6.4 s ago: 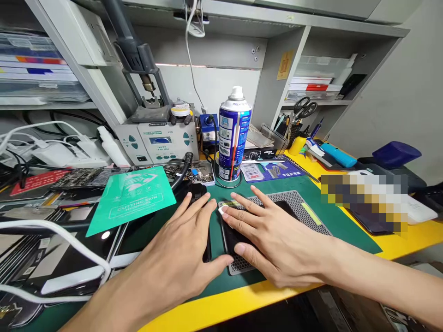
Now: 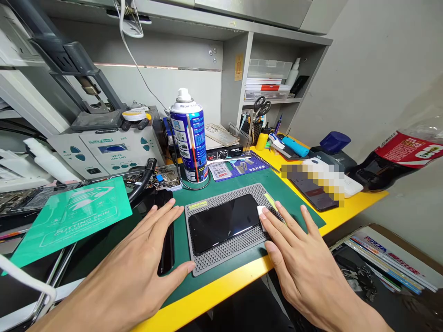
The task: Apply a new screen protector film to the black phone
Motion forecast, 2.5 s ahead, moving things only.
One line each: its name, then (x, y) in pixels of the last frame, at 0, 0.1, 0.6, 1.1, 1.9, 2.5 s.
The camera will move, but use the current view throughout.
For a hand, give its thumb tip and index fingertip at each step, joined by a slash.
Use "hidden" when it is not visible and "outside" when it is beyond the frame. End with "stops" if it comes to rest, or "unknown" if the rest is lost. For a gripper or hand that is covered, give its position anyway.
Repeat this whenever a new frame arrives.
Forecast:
small white cleaning wipe: (262, 211) (262, 210) (253, 201) (209, 226) (186, 271) (259, 328)
left hand: (189, 259)/(179, 207) (190, 258)/(179, 207) (190, 258)/(180, 207) (190, 257)/(181, 209) (171, 244)/(180, 205) (253, 325)/(238, 314)
right hand: (270, 245)/(258, 214) (270, 242)/(258, 213) (259, 234)/(250, 206) (216, 278)/(205, 235) (207, 290)/(188, 275) (270, 304)/(248, 323)

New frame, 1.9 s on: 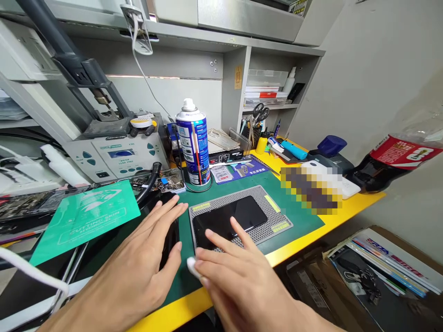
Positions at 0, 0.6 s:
small white cleaning wipe: (193, 267) (261, 317)
left hand: (178, 243)/(186, 206) (256, 313)/(242, 308)
right hand: (213, 284)/(196, 270) (272, 294)/(252, 312)

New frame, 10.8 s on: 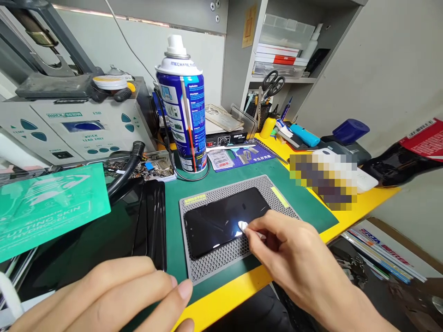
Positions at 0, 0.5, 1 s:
small white cleaning wipe: (243, 225) (234, 229) (280, 298)
right hand: (254, 228)/(253, 239) (243, 239)/(243, 254) (275, 275)/(276, 306)

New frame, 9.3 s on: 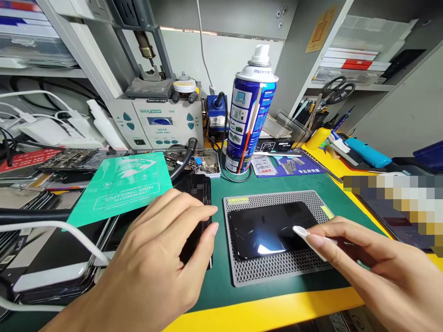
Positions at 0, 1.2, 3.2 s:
small white cleaning wipe: (305, 237) (231, 222) (322, 237)
right hand: (312, 247)/(310, 240) (251, 229)/(236, 238) (334, 254)/(328, 254)

